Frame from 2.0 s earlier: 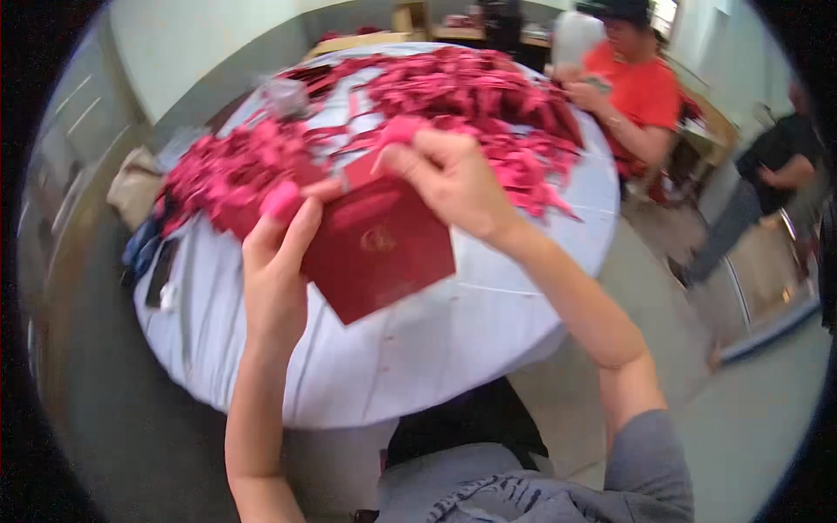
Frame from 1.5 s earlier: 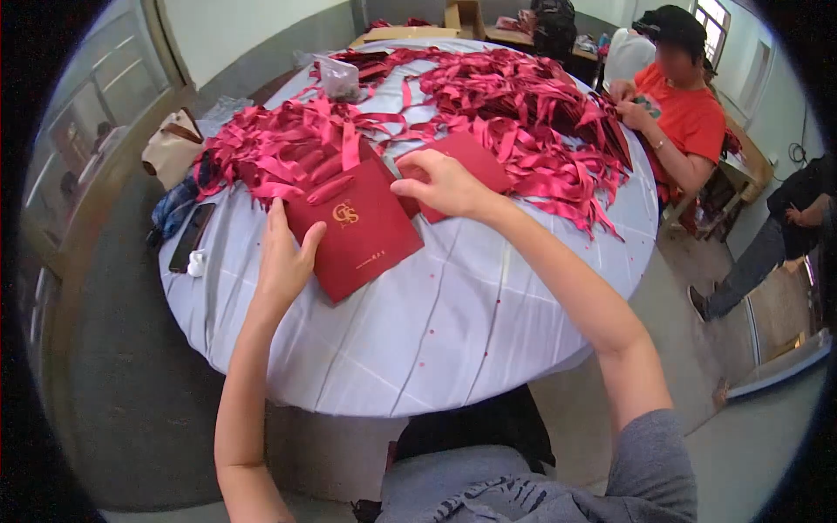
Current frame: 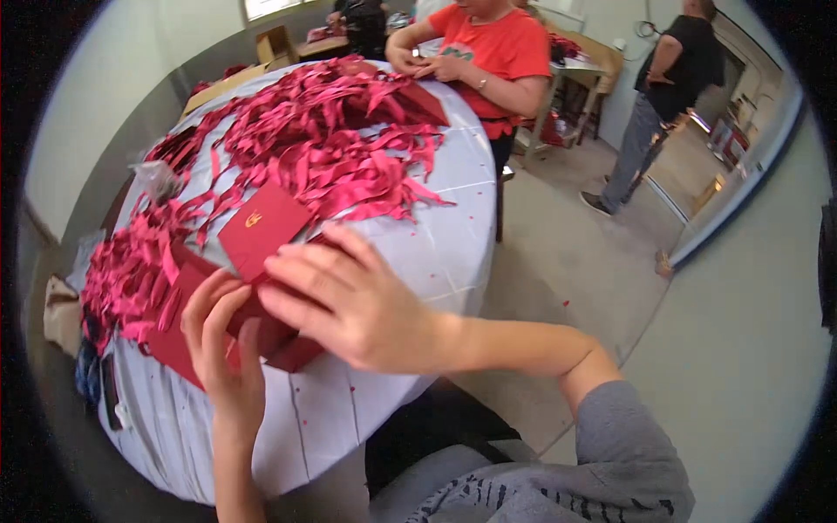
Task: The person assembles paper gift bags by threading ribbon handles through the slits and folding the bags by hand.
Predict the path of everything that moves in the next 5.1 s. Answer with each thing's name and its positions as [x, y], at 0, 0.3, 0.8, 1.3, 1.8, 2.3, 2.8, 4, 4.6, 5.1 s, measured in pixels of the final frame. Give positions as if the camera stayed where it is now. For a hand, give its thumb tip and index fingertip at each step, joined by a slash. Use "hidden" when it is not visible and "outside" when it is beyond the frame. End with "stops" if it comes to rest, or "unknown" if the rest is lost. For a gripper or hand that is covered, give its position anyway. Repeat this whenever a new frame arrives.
red paper gift bag with gold logo: [277, 327] [269, 344] [276, 335] [256, 289] [271, 285] [306, 289] [298, 296] [261, 275] [270, 272] [282, 332]
pink satin ribbon handle: hidden hidden hidden [344, 214] [284, 223] [238, 261] [293, 286] [369, 311] [379, 310] [348, 384]
left hand: [246, 321]/[241, 290] [246, 335]/[226, 315] [239, 358]/[232, 329] [203, 305]/[197, 293] [211, 304]/[207, 282] [232, 302]/[239, 287] [237, 302]/[239, 284] [237, 337]/[230, 310] [236, 329]/[229, 301] [245, 328]/[218, 301]
right hand: [313, 330]/[283, 291] [284, 337]/[279, 308] [286, 321]/[284, 308] [352, 212]/[358, 204] [277, 210]/[279, 199] [172, 188]/[168, 174] [266, 288]/[270, 282] [259, 323]/[274, 315] [254, 308]/[266, 297] [257, 298]/[282, 289]

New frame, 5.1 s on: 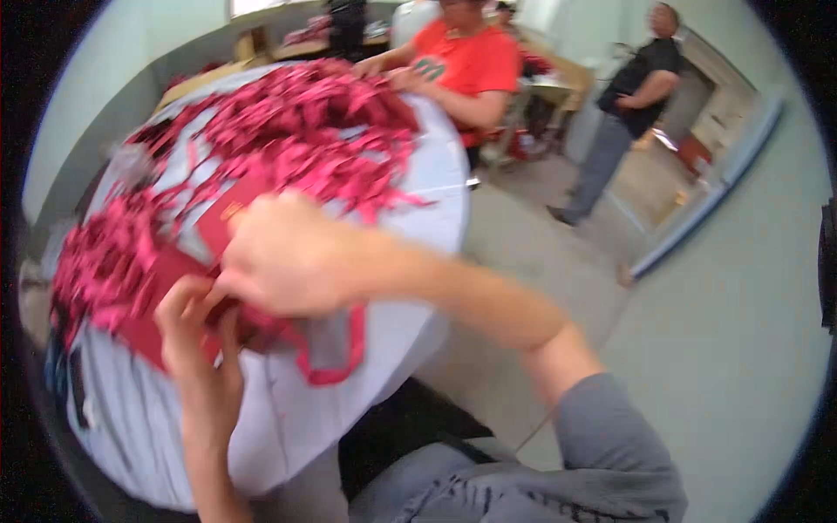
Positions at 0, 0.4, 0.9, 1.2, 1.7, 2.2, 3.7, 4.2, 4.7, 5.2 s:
red paper gift bag with gold logo: [259, 320] [263, 297] [259, 300] [266, 299] [265, 300] [257, 301] [241, 289] [265, 280] [272, 284] [267, 289]
pink satin ribbon handle: [327, 373] [304, 349] [289, 348] [281, 322] [289, 311] [259, 301] [289, 354] [233, 319] [287, 348] [339, 305]
left hand: [222, 315]/[199, 283] [224, 304]/[216, 285] [228, 294]/[203, 278] [231, 299]/[212, 286] [237, 304]/[229, 284] [227, 298]/[216, 283] [169, 308]/[160, 279] [197, 313]/[191, 291] [204, 310]/[203, 288] [211, 300]/[208, 303]
right hand: [238, 283]/[262, 276] [223, 284]/[242, 269] [216, 263]/[222, 266] [192, 236]/[205, 243] [159, 207]/[172, 213] [215, 222]/[225, 205] [157, 254]/[171, 242] [247, 329]/[244, 305] [290, 350]/[260, 319] [414, 327]/[370, 294]

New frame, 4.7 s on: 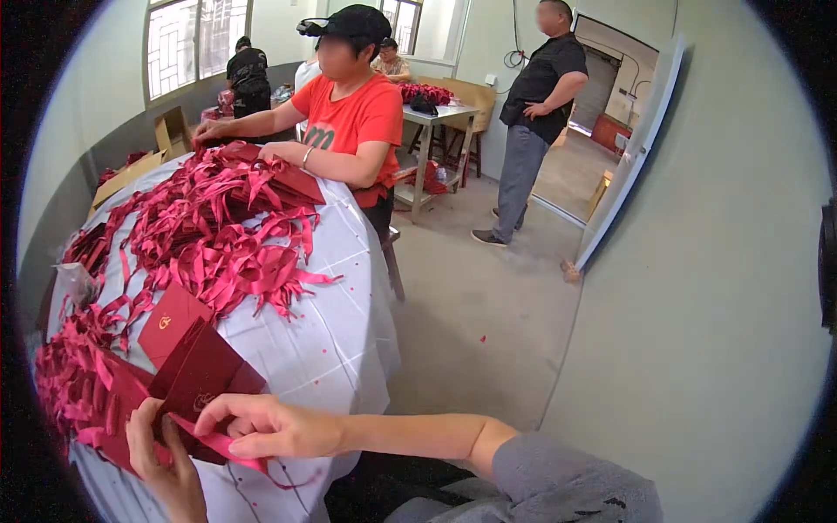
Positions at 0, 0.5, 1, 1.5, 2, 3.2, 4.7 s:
red paper gift bag with gold logo: [209, 390] [203, 397] [210, 398] [207, 389] [224, 406] [229, 411] [211, 410]
pink satin ribbon handle: [229, 447] [255, 406] [256, 403] [239, 420] [221, 420] [232, 412] [209, 396]
left hand: [160, 422]/[154, 403] [161, 414]/[160, 417] [158, 415]/[156, 401] [181, 366]/[178, 348] [200, 363]/[206, 350] [208, 370]/[213, 352] [186, 391]/[190, 378]
right hand: [230, 449]/[202, 426] [326, 412]/[279, 391] [357, 370]/[332, 373] [313, 358]/[284, 344] [237, 371]/[241, 375] [241, 378]/[251, 385] [226, 387]/[218, 357]

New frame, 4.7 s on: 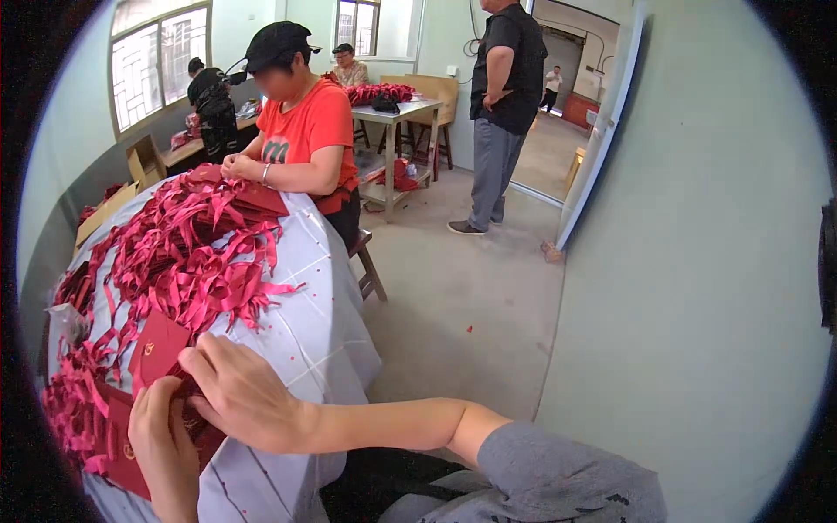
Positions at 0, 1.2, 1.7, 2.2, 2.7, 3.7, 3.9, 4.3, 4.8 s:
red paper gift bag with gold logo: [194, 418] [196, 417] [186, 401] [189, 404] [179, 413] [188, 418] [201, 434] [209, 438] [212, 452]
pink satin ribbon handle: [190, 405] [203, 405] [188, 391] [184, 393] [183, 413] [181, 412] [174, 406] [182, 414] [168, 419]
left hand: [170, 403]/[173, 391] [164, 409]/[153, 398] [168, 395]/[158, 388] [169, 398]/[162, 387] [104, 388]/[96, 379] [131, 379]/[127, 379] [121, 379]/[124, 387] [122, 399]/[127, 386] [136, 416]/[133, 408]
right hand: [205, 396]/[193, 368] [166, 391]/[169, 378] [136, 320]/[141, 328] [150, 329]/[159, 359] [156, 347]/[151, 347] [153, 362]/[158, 360] [155, 374]/[156, 374] [166, 376]/[168, 371] [160, 384]/[168, 378]

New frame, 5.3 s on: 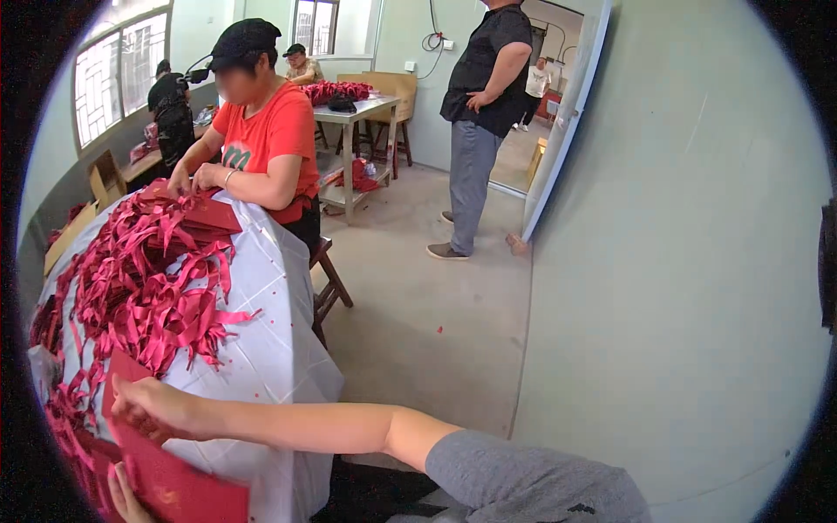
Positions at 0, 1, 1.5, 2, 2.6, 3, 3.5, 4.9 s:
red paper gift bag with gold logo: [183, 486] [125, 383] [182, 470] [176, 465] [171, 472] [143, 447] [158, 450] [170, 454]
pink satin ribbon handle: [124, 425] [80, 347] [97, 399] [119, 445] [117, 459] hidden hidden hidden
pink satin ribbon handle: hidden hidden hidden hidden hidden hidden [204, 342] [223, 491]
right hand: [118, 368]/[124, 416] [111, 384]/[106, 362] [146, 469]/[140, 450] [129, 461]/[120, 436] [163, 453]/[149, 448] [162, 292]/[152, 287] [194, 339]/[191, 338] [140, 452]/[152, 444]

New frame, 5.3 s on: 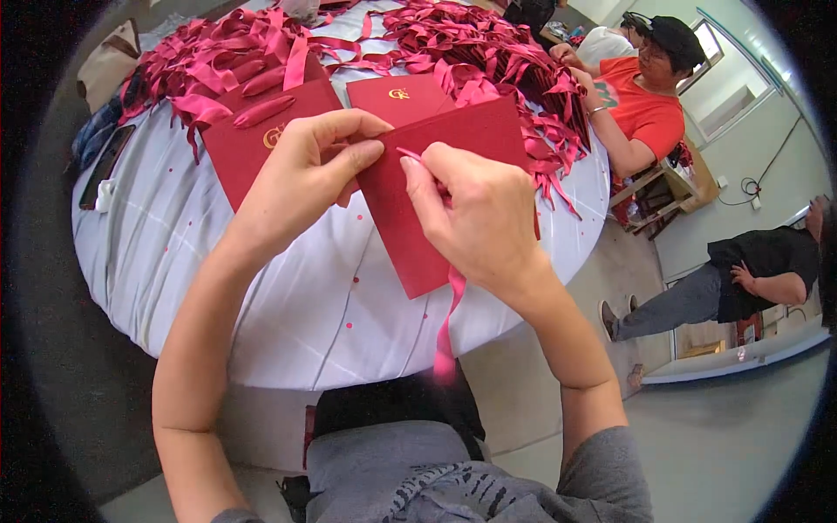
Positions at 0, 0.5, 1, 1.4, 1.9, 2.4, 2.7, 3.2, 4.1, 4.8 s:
red paper gift bag with gold logo: [438, 194] [433, 163] [433, 163] [467, 162] [460, 175] [457, 164] [427, 185] [457, 194] [456, 189] [439, 188]
pink satin ribbon handle: hidden hidden hidden hidden [502, 120] [495, 110] [515, 123] [400, 118] [392, 114] hidden
pink satin ribbon handle: [455, 288] [426, 328] [418, 317] [438, 313] [460, 344] [449, 353] [459, 302] [457, 261] [424, 229] [428, 233]
left hand: [381, 146]/[392, 144] [335, 165]/[347, 140] [327, 154]/[342, 122] [361, 163]/[385, 136] [358, 158]/[385, 136] [353, 155]/[384, 131] [368, 157]/[382, 140] [412, 176]/[409, 135] [403, 170]/[432, 139] [396, 168]/[406, 142]
right hand: [413, 165]/[440, 181] [379, 204]/[395, 208] [387, 163]/[391, 192] [392, 187]/[404, 194] [388, 174]/[418, 183] [393, 181]/[401, 163] [418, 139]/[443, 128] [422, 159]/[443, 148] outside/[381, 18] [457, 133]/[476, 145]

